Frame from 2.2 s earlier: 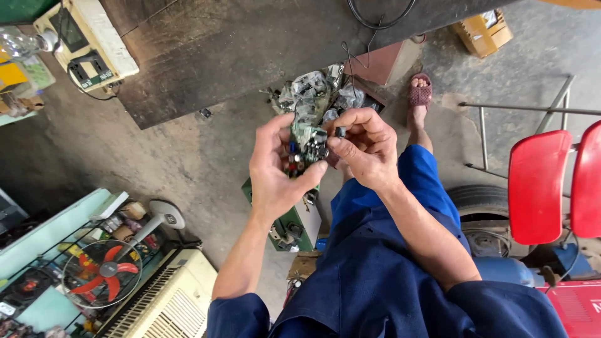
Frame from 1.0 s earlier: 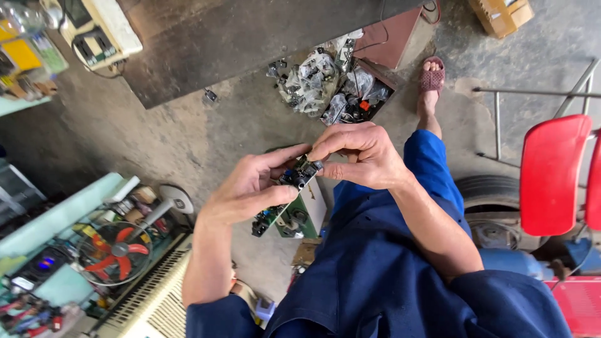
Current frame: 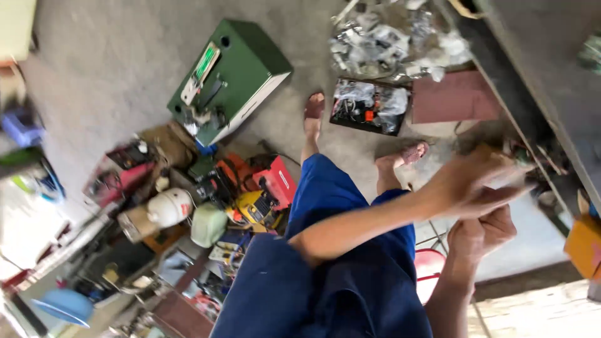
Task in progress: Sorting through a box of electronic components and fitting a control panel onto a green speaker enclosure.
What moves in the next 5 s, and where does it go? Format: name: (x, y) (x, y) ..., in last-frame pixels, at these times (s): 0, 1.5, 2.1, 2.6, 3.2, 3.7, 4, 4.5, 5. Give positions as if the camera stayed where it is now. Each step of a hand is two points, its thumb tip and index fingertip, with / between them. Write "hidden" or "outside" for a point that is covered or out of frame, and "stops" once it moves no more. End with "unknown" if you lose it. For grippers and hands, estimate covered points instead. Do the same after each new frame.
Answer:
small black switch: hidden (179, 133) (173, 103) (163, 97) (160, 76) hidden hidden hidden hidden
beige control panel with knobs: hidden (183, 72) (194, 71) (194, 69) (194, 61) (174, 93) (156, 88) (166, 90) (173, 91)
left hand: (529, 185)/(539, 159) (178, 134)/(178, 132) (173, 105)/(171, 103) (162, 99)/(160, 96) (160, 77)/(159, 74) (161, 101)/(161, 92) (156, 110)/(146, 110) (169, 103)/(164, 102) (173, 102)/(163, 99)
right hand: (460, 195)/(472, 204) (202, 67)/(185, 61) (201, 56)/(195, 58) (198, 60)/(200, 59) (203, 62)/(205, 60) (189, 71)/(183, 72) (170, 72)/(164, 72) (182, 74)/(177, 76) (178, 78)/(173, 80)

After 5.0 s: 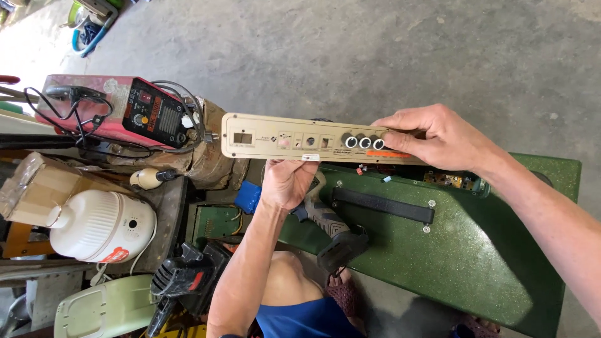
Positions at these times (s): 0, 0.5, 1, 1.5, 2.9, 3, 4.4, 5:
small black switch: hidden hidden (321, 140) (320, 146) (325, 135) (326, 136) (350, 141) (349, 141)
left hand: (306, 149)/(299, 127) (310, 155)/(299, 130) (308, 153)/(300, 130) (311, 152)/(305, 128) (322, 151)/(318, 135) (321, 155)/(318, 140) (350, 143)/(349, 128) (351, 143)/(345, 128)
right hand: (386, 139)/(366, 129) (383, 139)/(368, 129) (383, 140)/(369, 126) (382, 143)/(367, 129) (383, 144)/(370, 131) (382, 143)/(368, 132) (363, 137)/(352, 129) (362, 136)/(350, 130)

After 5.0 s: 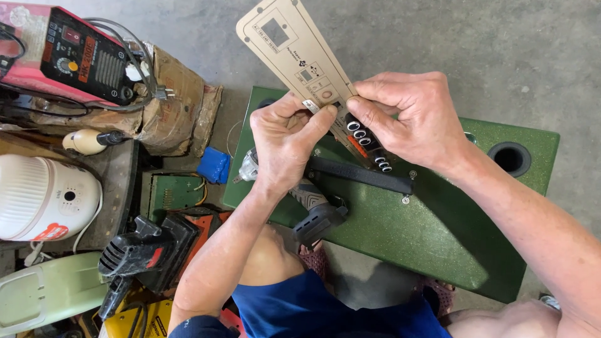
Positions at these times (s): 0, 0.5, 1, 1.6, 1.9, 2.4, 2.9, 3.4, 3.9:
beige control panel with knobs: (332, 96) (331, 100) (337, 100) (337, 100) (337, 104) (337, 106) stops
left hand: (339, 107)/(332, 88) (334, 109)/(331, 88) (329, 112)/(329, 88) (321, 106)/(326, 86) (315, 109)/(318, 97) stops
right hand: (352, 100)/(338, 91) (345, 100)/(341, 91) (350, 94)/(351, 93) (346, 90)/(349, 87) (345, 93)/(349, 91) (348, 94)/(344, 89) (343, 97)/(339, 87) (342, 92)/(348, 101) (341, 99)/(341, 97)

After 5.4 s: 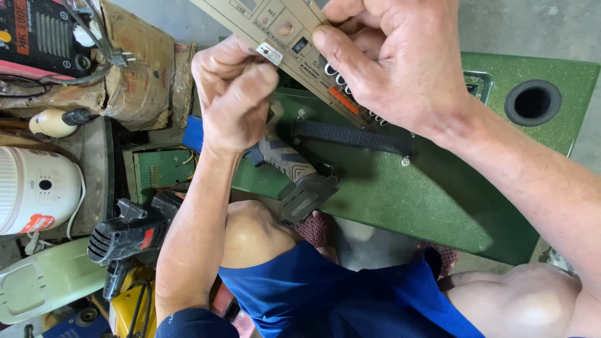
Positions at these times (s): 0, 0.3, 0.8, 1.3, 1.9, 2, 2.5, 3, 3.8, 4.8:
beige control panel with knobs: (305, 50) (305, 53) (302, 55) (302, 55) (302, 55) (304, 56) (306, 54) (298, 58) (291, 56) (299, 50)
left hand: (275, 67)/(286, 35) (287, 61)/(287, 46) (290, 63)/(290, 46) (292, 59)/(292, 46) (288, 63)/(289, 57) (289, 61)/(290, 53) (290, 60)/(275, 47) (293, 59)/(277, 32) (290, 60)/(271, 37) (298, 56)/(274, 22)
right hand: (316, 34)/(324, 29) (317, 28)/(317, 44) (314, 43)/(321, 60) (316, 42)/(316, 44) (310, 56)/(300, 9) (315, 47)/(294, 10) (322, 38)/(321, 29) (311, 47)/(312, 42) (306, 53)/(312, 51) (310, 41)/(312, 34)

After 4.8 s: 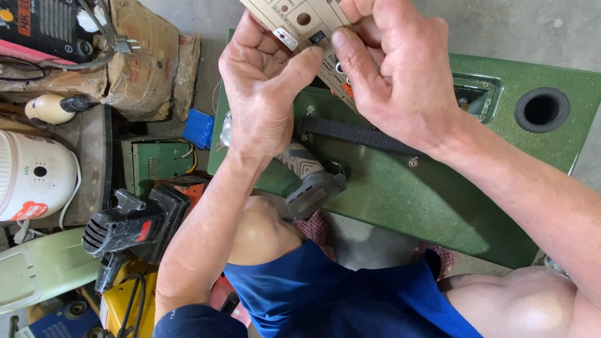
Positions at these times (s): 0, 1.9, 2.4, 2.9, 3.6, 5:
small black switch: (317, 38) (289, 37) (284, 37) (312, 38) (316, 40) outside
beige control panel with knobs: (322, 42) (385, 30) (362, 32) (371, 75) (401, 23) hidden
left hand: (320, 49)/(299, 13) (286, 58)/(279, 28) (281, 50)/(278, 26) (309, 52)/(309, 30) (312, 60)/(312, 42) outside
right hand: (335, 33)/(337, 26) outside (374, 9)/(363, 9) (372, 53)/(355, 58) (373, 40)/(379, 48) outside

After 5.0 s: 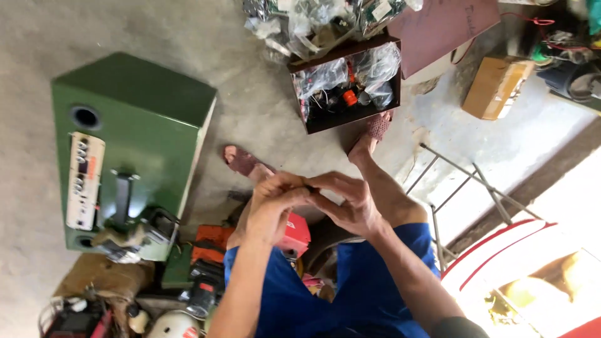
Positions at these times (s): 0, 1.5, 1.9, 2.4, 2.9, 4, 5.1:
small clear bag of dark components: hidden hidden (297, 43) (277, 49) (314, 29) outside hidden
left hand: (312, 195)/(305, 184) (304, 53)/(308, 48) (309, 60)/(308, 64) (282, 63)/(263, 46) (315, 41)/(301, 16) outside (309, 29)/(311, 14)
right hand: (309, 194)/(309, 183) (328, 55)/(324, 52) (342, 31)/(341, 23) outside (328, 30)/(321, 26) (348, 24)/(345, 19) outside

